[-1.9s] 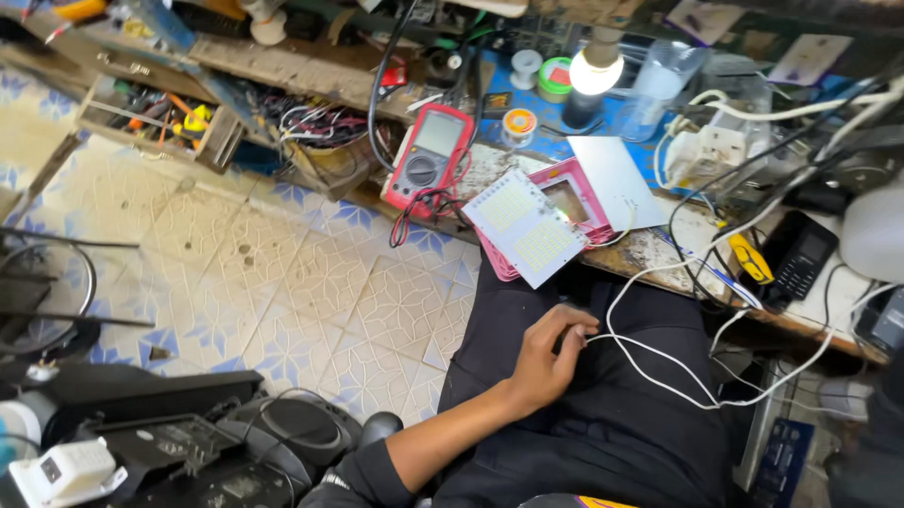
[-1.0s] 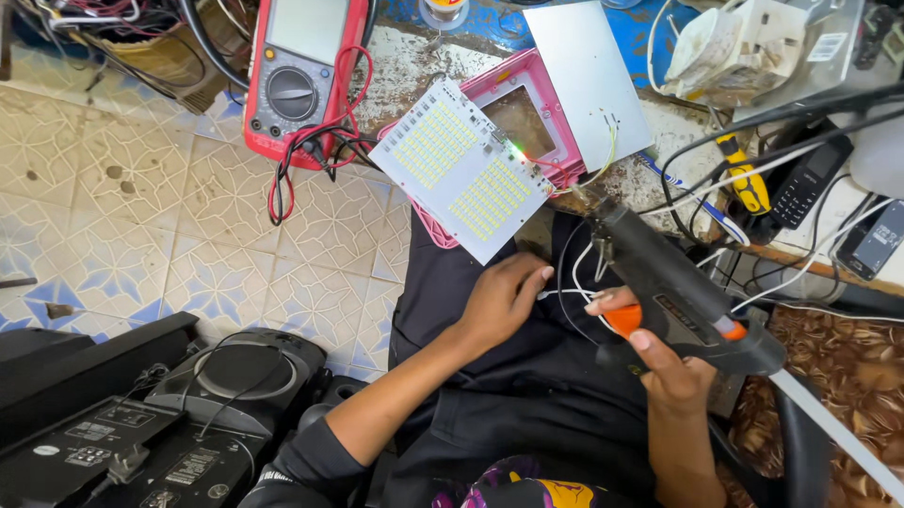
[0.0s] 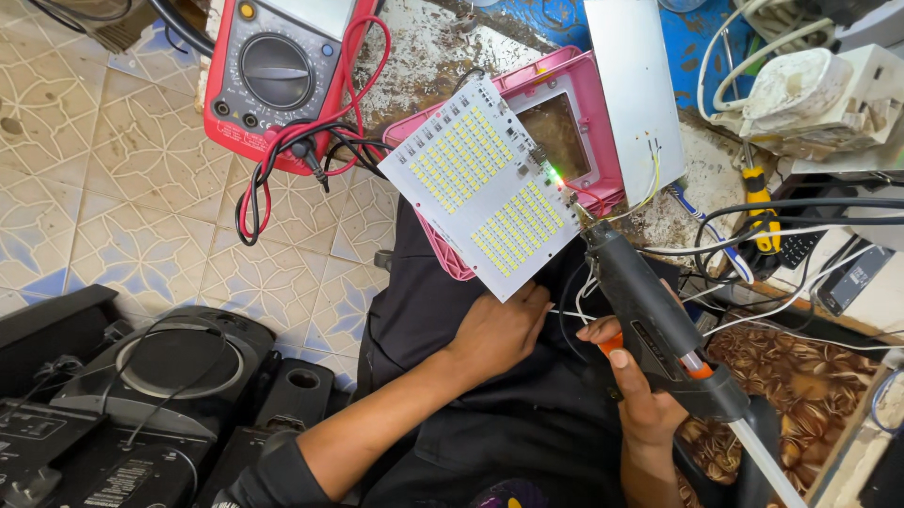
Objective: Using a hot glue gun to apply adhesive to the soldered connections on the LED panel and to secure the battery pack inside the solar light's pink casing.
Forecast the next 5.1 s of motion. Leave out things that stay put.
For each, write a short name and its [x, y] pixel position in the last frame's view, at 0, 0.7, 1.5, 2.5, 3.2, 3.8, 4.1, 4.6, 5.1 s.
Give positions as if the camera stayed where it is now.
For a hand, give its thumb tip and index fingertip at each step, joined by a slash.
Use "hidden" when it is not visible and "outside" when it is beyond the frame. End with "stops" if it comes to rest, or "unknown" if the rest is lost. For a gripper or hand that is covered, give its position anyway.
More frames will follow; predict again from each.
black hot glue gun with orange trigger: [653, 325] [650, 321] [648, 319] [647, 319] [648, 317] [650, 316] [654, 318] [654, 320] [752, 349]
right hand: [619, 348]/[658, 283] [619, 347]/[663, 286] [616, 342]/[660, 284] [613, 342]/[658, 284] [612, 344]/[661, 282] [616, 344]/[661, 281] [619, 346]/[664, 285] [619, 349]/[665, 286] [717, 401]/[663, 367]

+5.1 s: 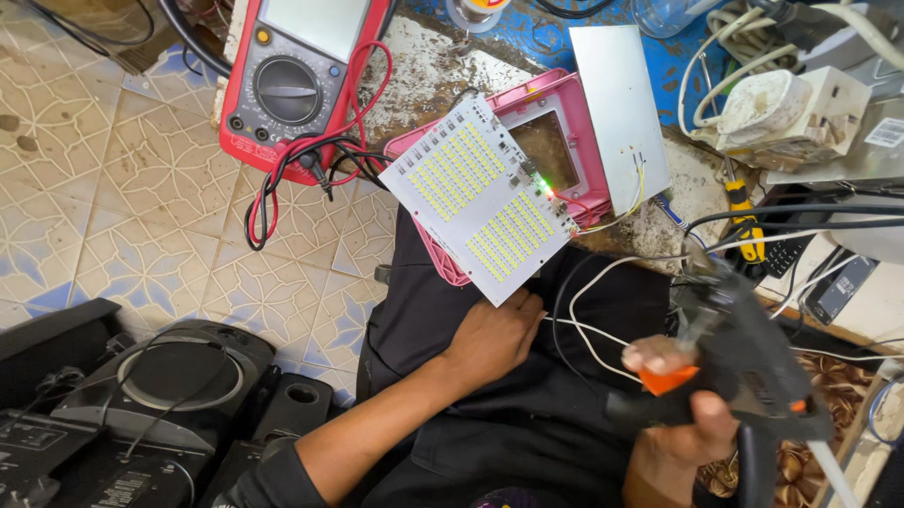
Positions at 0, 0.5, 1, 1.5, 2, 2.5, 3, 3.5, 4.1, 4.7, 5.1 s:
black hot glue gun with orange trigger: [737, 350] [743, 351] [708, 326] [704, 325] [688, 313] [673, 307] [669, 303] [669, 303] [670, 304] [669, 307] [683, 312]
left hand: [542, 315]/[528, 320] [549, 307]/[551, 308] [513, 282]/[545, 319] [492, 293]/[531, 342] [473, 298]/[514, 333] [472, 296]/[516, 335] [473, 297]/[515, 335] [475, 297]/[517, 334] [476, 297]/[518, 333] [477, 296]/[521, 337] [482, 296]/[527, 335]
right hand: [706, 401]/[654, 369] [761, 395]/[685, 391] [708, 364]/[645, 347] [706, 364]/[646, 346] [699, 346]/[663, 277] [683, 334]/[632, 341] [679, 331]/[627, 342] [679, 332]/[636, 343] [679, 334]/[636, 346] [676, 335]/[639, 343] [689, 341]/[652, 335]

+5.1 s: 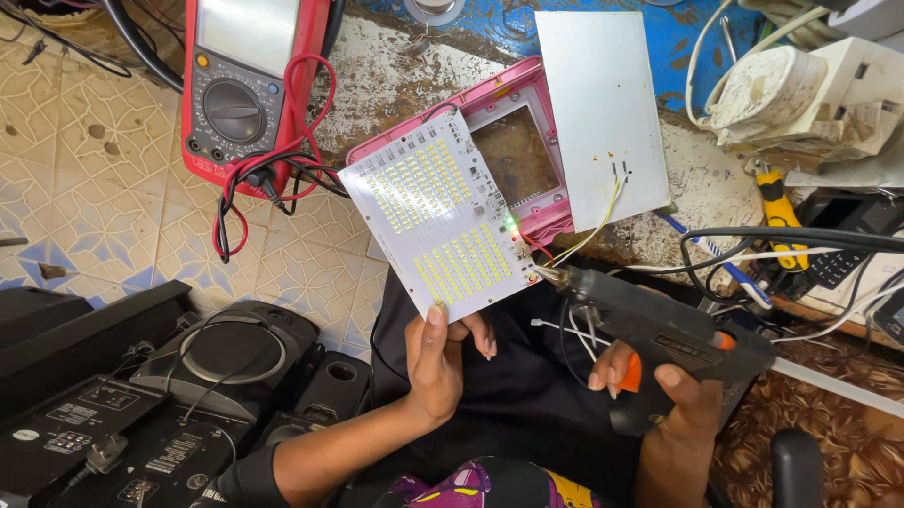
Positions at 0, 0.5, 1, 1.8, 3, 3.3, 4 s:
black hot glue gun with orange trigger: [664, 332] [721, 333] [636, 365] [628, 362] [635, 363] [637, 364] [642, 369]
left hand: [433, 309]/[488, 348] [447, 310]/[484, 342] stops
right hand: [664, 366]/[629, 354] [725, 388]/[717, 272] [615, 416]/[676, 322] [601, 402]/[666, 318] [611, 402]/[664, 321] [612, 403]/[664, 324] [612, 415]/[675, 330]

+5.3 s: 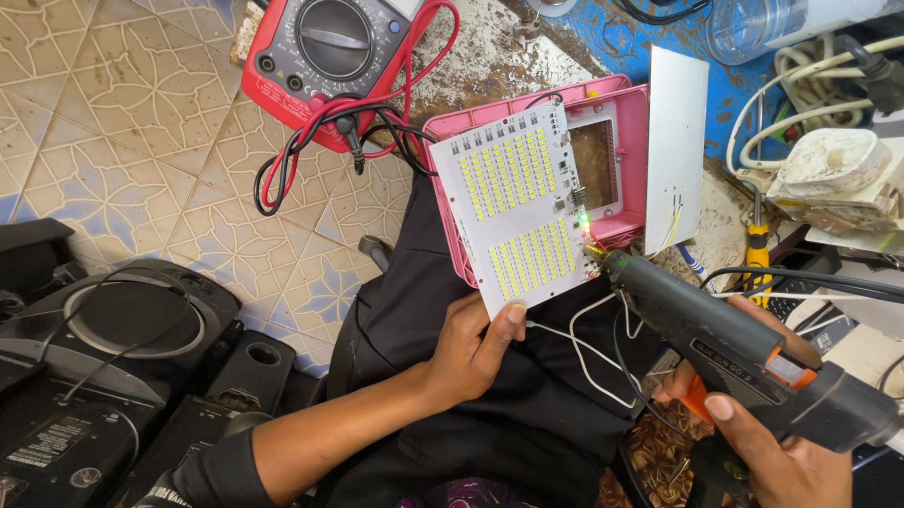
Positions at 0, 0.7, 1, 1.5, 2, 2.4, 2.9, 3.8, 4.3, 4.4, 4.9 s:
black hot glue gun with orange trigger: [727, 353] [725, 351] [722, 352] [729, 359] [718, 364] [747, 387] [794, 434] outside [832, 497] [834, 498] [839, 499]
left hand: [515, 310]/[520, 338] [515, 312]/[519, 337] [515, 310]/[518, 337] [515, 311]/[520, 336] [514, 309]/[519, 337] [516, 308]/[520, 336] [518, 314]/[522, 339] [575, 375]/[571, 379] [628, 388]/[637, 373] [648, 372]/[675, 352] [542, 366]/[501, 377]
right hand: [716, 394]/[736, 297] [712, 395]/[734, 297] [709, 398]/[731, 301] [709, 405]/[737, 312] [708, 409]/[724, 320] [731, 437]/[743, 342] [819, 482]/[730, 467] outside [824, 502]/[860, 476] outside/[856, 476] outside/[858, 470]

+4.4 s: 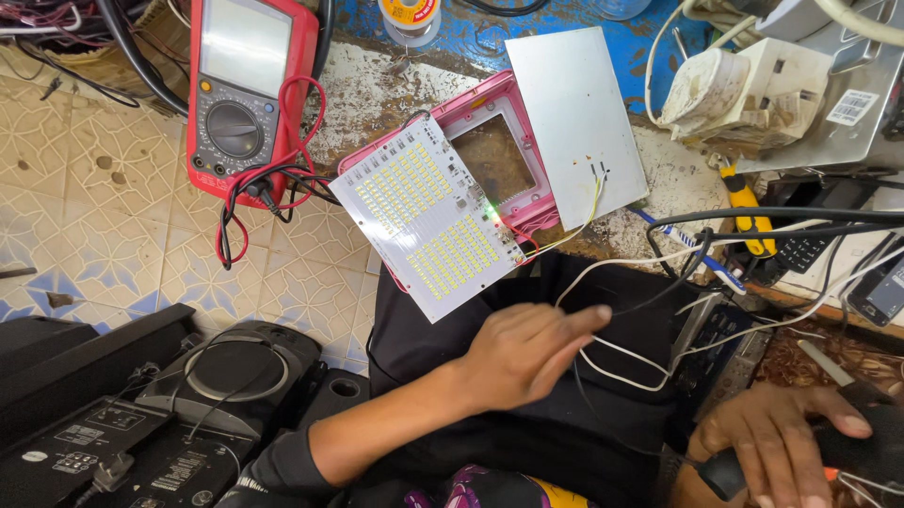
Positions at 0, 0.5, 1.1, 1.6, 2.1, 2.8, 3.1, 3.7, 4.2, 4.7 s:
black hot glue gun with orange trigger: [840, 452] [855, 454] [847, 437] [778, 390] [682, 350] [630, 314] stops
left hand: [586, 339]/[604, 313] [508, 352]/[473, 369] [251, 343]/[221, 346] [485, 331]/[519, 310] [473, 303]/[513, 292] [443, 318]/[478, 294] [444, 312]/[475, 292] [446, 308]/[475, 297] [446, 307]/[473, 304] [445, 306]/[473, 306]
right hand: [829, 472]/[856, 421] [837, 472]/[867, 414] [869, 474]/[827, 383] [801, 438]/[716, 412] [621, 376]/[690, 354] [623, 346]/[624, 271] stops

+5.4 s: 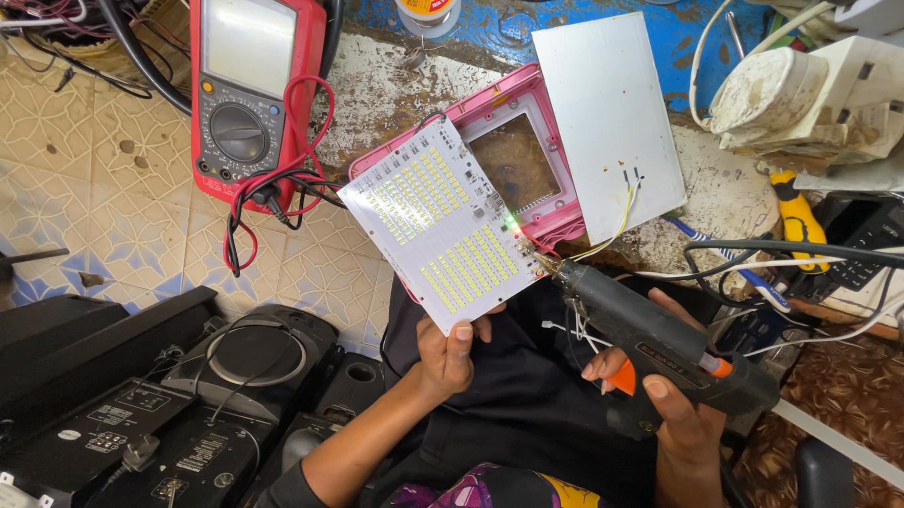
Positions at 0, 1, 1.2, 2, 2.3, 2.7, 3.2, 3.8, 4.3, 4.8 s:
black hot glue gun with orange trigger: [660, 343] [658, 347] [658, 347] [657, 347] [656, 350] [655, 352] stops
right hand: [652, 378]/[660, 294] [647, 381]/[663, 296] [648, 381]/[662, 295] [647, 382]/[662, 298] [646, 385]/[662, 300] [642, 387]/[661, 303] [635, 396]/[659, 312] stops

